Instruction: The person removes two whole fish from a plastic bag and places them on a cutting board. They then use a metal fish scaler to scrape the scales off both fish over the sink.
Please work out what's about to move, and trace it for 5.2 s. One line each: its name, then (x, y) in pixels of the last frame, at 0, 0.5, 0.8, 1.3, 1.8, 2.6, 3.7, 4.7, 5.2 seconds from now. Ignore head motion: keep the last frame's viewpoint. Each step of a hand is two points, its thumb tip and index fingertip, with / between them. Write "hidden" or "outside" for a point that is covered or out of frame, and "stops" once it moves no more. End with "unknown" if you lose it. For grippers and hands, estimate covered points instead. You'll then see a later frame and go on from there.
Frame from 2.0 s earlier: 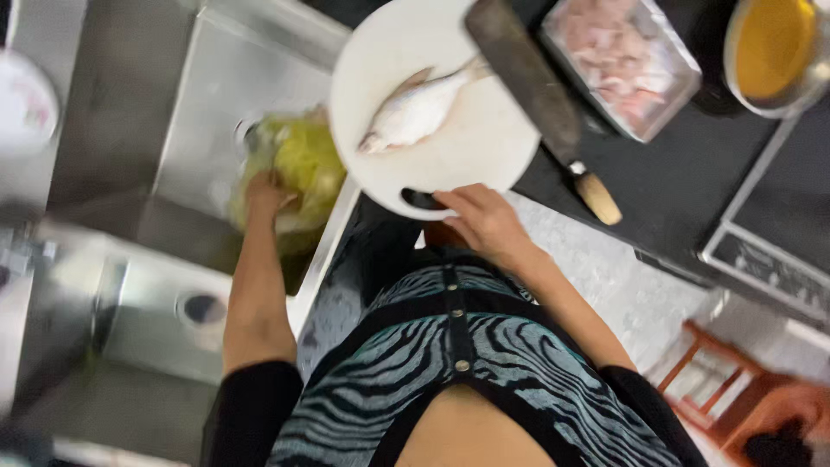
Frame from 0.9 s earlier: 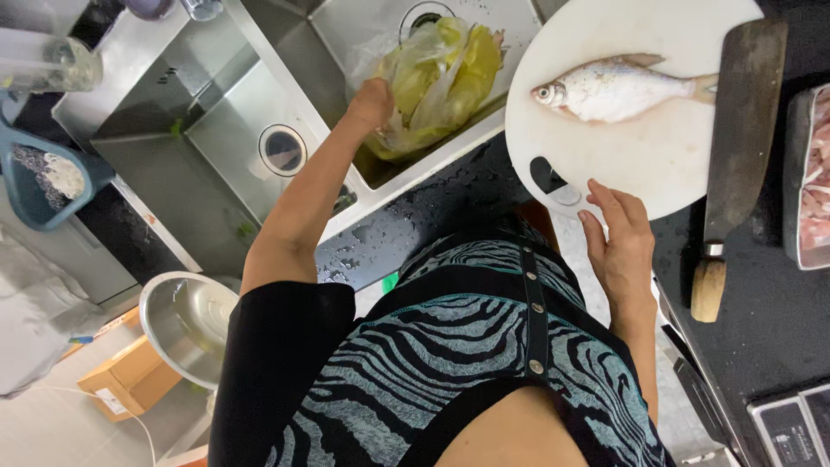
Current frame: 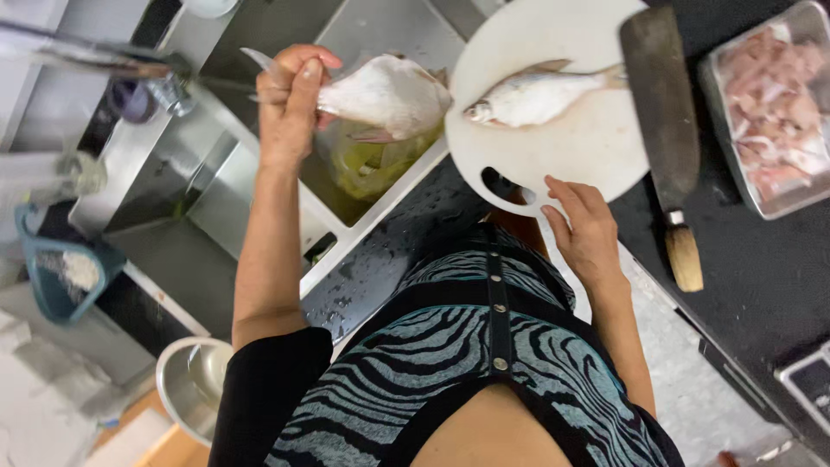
larger silver fish: (385, 96) (505, 36) (495, 20) stops
pale silver fish: hidden hidden hidden (411, 123) (394, 117) (361, 94) (391, 110) (380, 96) (380, 96)
left hand: (320, 60)/(340, 66) (436, 50)/(436, 45) (374, 84)/(373, 81) (406, 156)/(393, 138) (402, 151)/(376, 119) (373, 122)/(362, 102) (391, 103)/(386, 91) (395, 62)/(398, 55) (397, 47)/(405, 38)
right hand: (545, 207)/(548, 177) (545, 213)/(551, 183) (547, 208)/(550, 179) (541, 208)/(538, 178) (543, 203)/(541, 173) (544, 203)/(541, 173) (529, 171)/(519, 144) outside unknown

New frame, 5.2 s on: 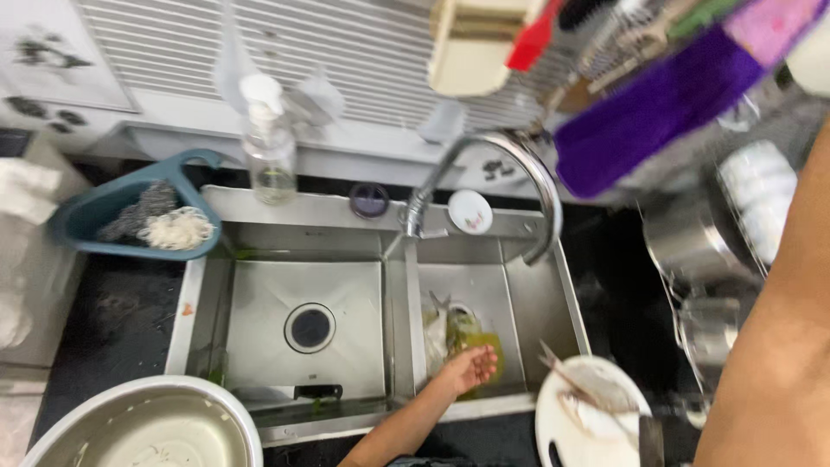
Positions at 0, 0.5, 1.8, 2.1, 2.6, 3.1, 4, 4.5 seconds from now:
round white cutting board: (594, 420) (594, 420) (594, 420) (594, 420) (536, 371) (512, 359) (406, 326) (407, 324)
metal fish scaler with black handle: hidden hidden hidden outside outside outside (496, 408) (499, 388)
cleaver with wooden handle: (651, 444) (651, 444) (651, 444) (651, 444) (648, 436) (654, 431) (697, 450) (697, 450)
left hand: (487, 347)/(494, 349) (491, 372)/(499, 374) (546, 329)/(552, 331) (576, 324)/(577, 326) (553, 306)/(546, 304) (516, 298)/(508, 298) (389, 270)/(383, 270) (428, 273)/(438, 259)

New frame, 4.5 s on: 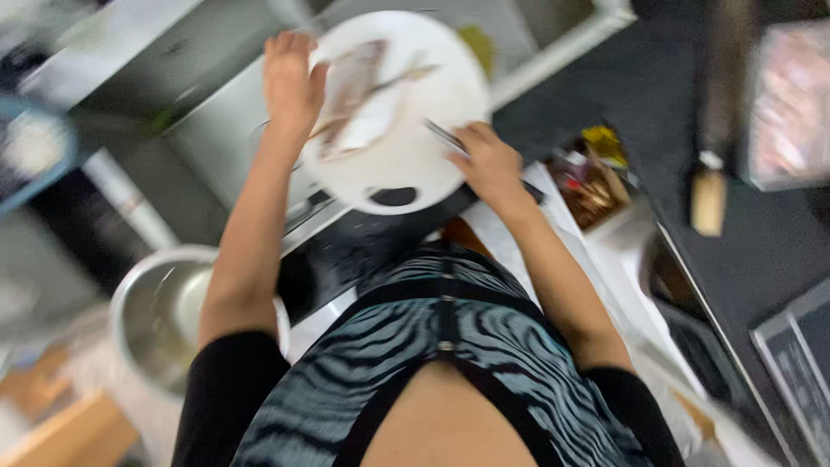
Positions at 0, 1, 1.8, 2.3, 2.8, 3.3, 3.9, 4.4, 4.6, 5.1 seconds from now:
smaller silver fish: (368, 122) (368, 122) (393, 102) (357, 89) (316, 105) stops
larger silver fish: (349, 80) (322, 56) (440, 93) (440, 93) (416, 90) (405, 108) (409, 111) (393, 98) (382, 92) (383, 87)
metal fish scaler with black handle: (460, 147) (506, 112) (497, 123) (493, 116) (463, 69) (474, 93) (491, 154) (441, 122) (431, 110) (429, 111)
left hand: (322, 73)/(312, 49) (328, 31)/outside (399, 101)/(393, 64) (376, 123)/(347, 69) (419, 128)/(387, 73) (374, 124)/(395, 80) (363, 104)/(364, 82) (418, 120)/(391, 63) (443, 157)/(387, 79) (453, 142)/(383, 78)
right hand: (457, 151)/(457, 124) (506, 154)/(512, 113) (500, 157)/(509, 119) (501, 149)/(505, 112) (472, 101)/(473, 61) (489, 126)/(487, 89) (508, 182)/(503, 147) (464, 157)/(454, 121) (447, 149)/(439, 112) (445, 153)/(442, 114)

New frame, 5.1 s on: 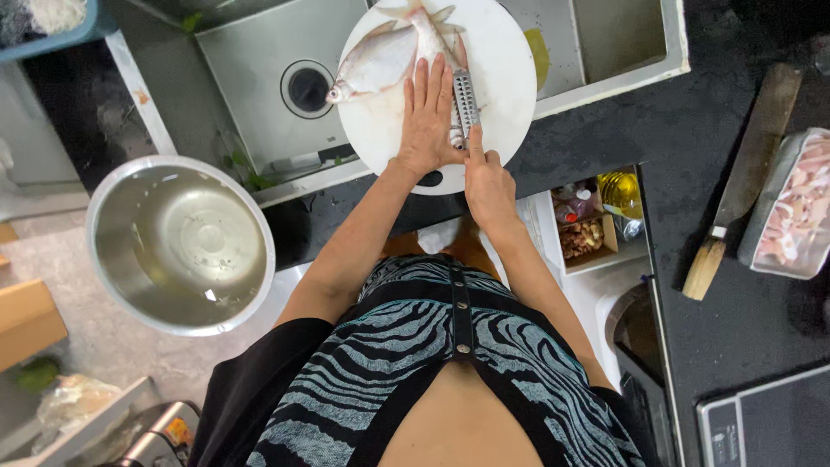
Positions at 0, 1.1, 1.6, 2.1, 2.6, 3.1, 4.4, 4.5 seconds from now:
larger silver fish: (440, 75) (449, 62) (454, 52) (448, 56) (449, 56) (462, 77) (483, 80) (481, 72)
metal fish scaler with black handle: (469, 117) (491, 129) (509, 112) (499, 115) (507, 139) (504, 143) (515, 79) (511, 80)
left hand: (477, 154)/(443, 66) (485, 138)/(444, 51) (493, 136)/(444, 50) (489, 128)/(439, 48) (494, 126)/(440, 51) (502, 123)/(442, 92) (497, 110)/(441, 91) (500, 110)/(441, 91)
right hand: (468, 162)/(480, 125) (504, 165)/(505, 126) (517, 152)/(516, 114) (510, 164)/(516, 124) (515, 172)/(517, 130) (520, 165)/(509, 127) (549, 102)/(526, 63) (547, 112)/(529, 72)

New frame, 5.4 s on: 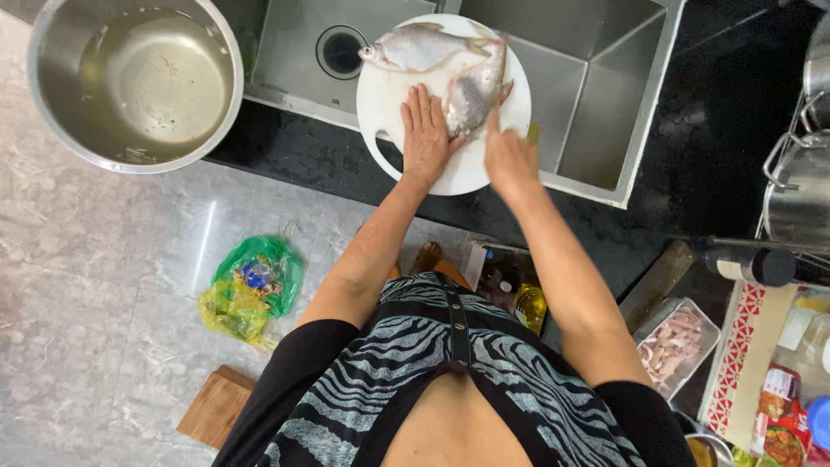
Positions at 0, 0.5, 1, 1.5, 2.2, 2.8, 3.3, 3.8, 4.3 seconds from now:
larger silver fish: (472, 96) (472, 93) (473, 89) (471, 83) (478, 80) (471, 78) (480, 89) stops
metal fish scaler with black handle: (484, 112) (484, 107) (478, 114) (471, 117) (480, 119) (491, 128) (511, 100) (487, 114) (502, 92)
left hand: (462, 136)/(432, 92) (464, 133)/(433, 90) (464, 133)/(434, 91) (460, 132)/(432, 92) (459, 127)/(432, 91) (460, 127)/(430, 91) (466, 137)/(445, 93) (461, 128)/(469, 93) (466, 128)/(470, 93)
right hand: (492, 142)/(493, 113) (497, 139)/(496, 105) (495, 137)/(495, 104) (492, 139)/(487, 103) (494, 149)/(492, 112) (505, 176)/(504, 133) (514, 138)/(522, 108) (493, 150)/(503, 117) (500, 130)/(512, 103)

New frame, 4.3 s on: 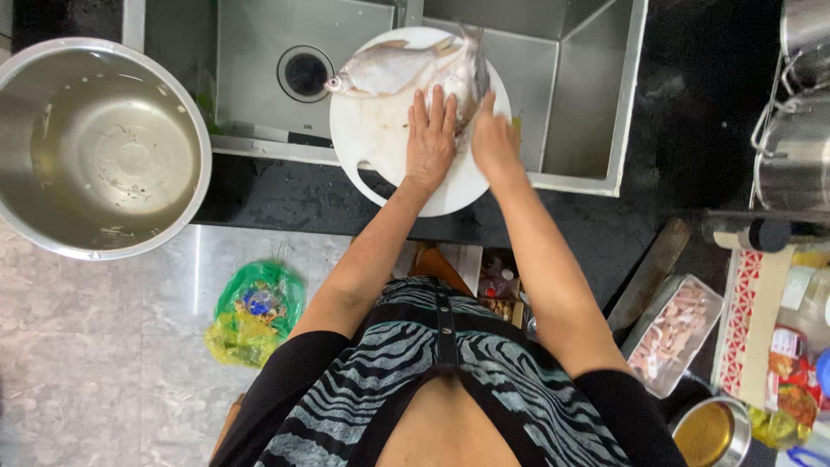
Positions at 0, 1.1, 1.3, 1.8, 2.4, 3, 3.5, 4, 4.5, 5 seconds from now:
larger silver fish: (453, 86) (451, 73) (448, 66) (453, 70) (463, 81) (455, 91) (451, 96) (451, 96) (447, 111) (448, 110)
metal fish scaler with black handle: (482, 86) (479, 73) (474, 65) (486, 69) (495, 72) (461, 112) (481, 100) (458, 113) (481, 111) (482, 116)
left hand: (449, 127)/(449, 91) (456, 128)/(456, 92) (457, 123)/(464, 96) (453, 122)/(462, 97) (448, 129)/(450, 108) (433, 136)/(424, 119) (434, 139)/(428, 119) (432, 143)/(433, 119) (433, 158)/(427, 129) (432, 158)/(427, 130)
right hand: (483, 126)/(494, 96) (484, 107)/(494, 80) (489, 104)/(491, 69) (492, 107)/(492, 72) (503, 111)/(500, 78) (488, 145)/(475, 107) (486, 131)/(485, 95) (482, 125)/(481, 100) (491, 137)/(497, 106) (482, 152)/(491, 122)

